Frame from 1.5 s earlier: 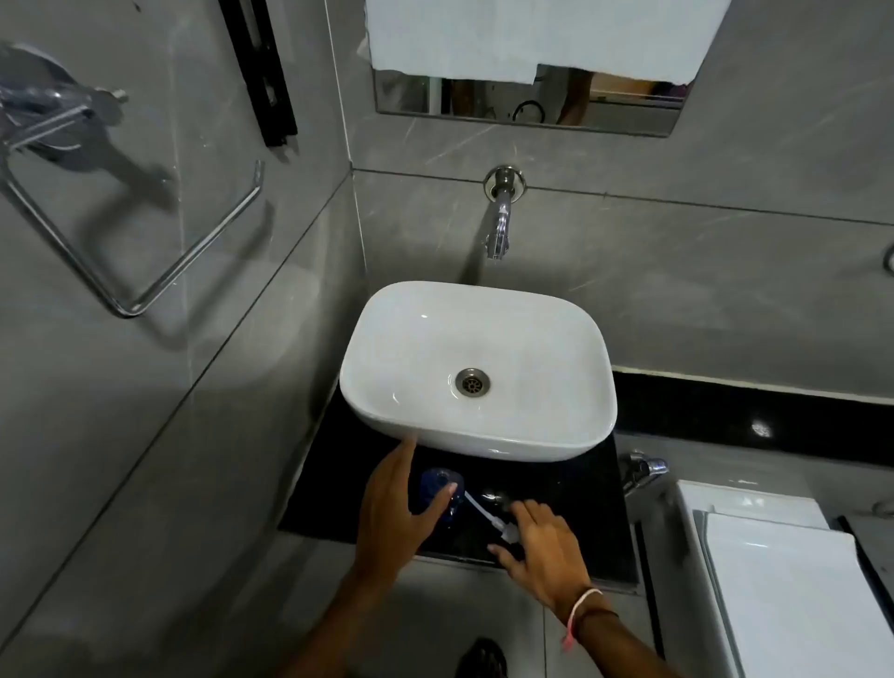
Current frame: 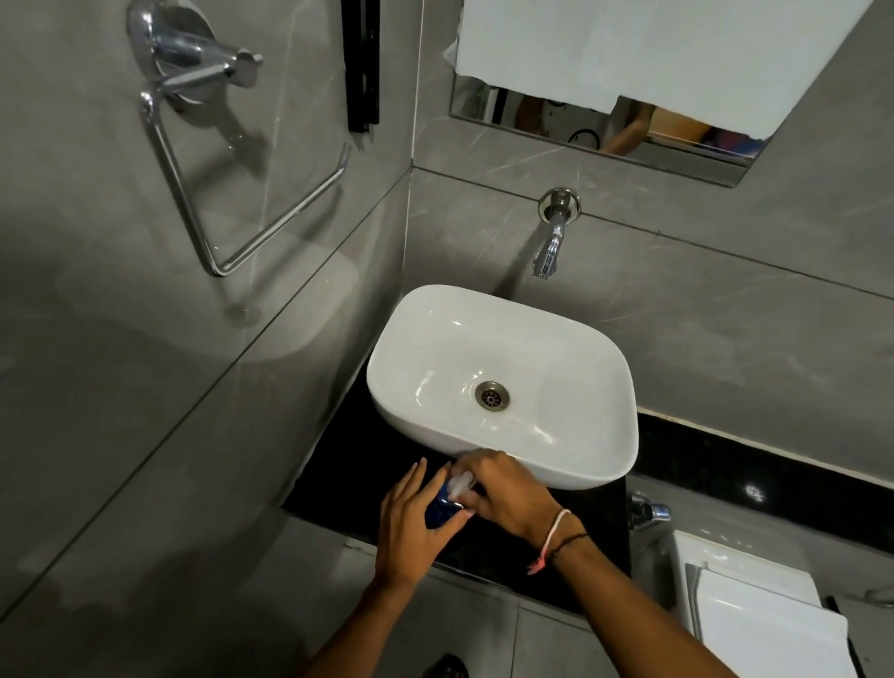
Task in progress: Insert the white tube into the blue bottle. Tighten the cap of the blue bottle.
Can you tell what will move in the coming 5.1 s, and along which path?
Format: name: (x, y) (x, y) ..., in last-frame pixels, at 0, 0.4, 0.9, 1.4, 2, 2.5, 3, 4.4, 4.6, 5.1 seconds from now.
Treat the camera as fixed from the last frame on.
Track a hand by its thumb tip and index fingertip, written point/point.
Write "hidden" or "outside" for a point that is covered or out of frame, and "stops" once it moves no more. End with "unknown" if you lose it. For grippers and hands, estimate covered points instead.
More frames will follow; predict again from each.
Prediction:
right hand: (455, 494)/(455, 479) (459, 515)/(460, 471) (456, 502)/(469, 486) (459, 504)/(462, 476) (451, 496)/(452, 472) (450, 494)/(450, 479) (447, 493)/(453, 468) (448, 492)/(470, 475) (462, 505)/(459, 473) (466, 506)/(463, 467)

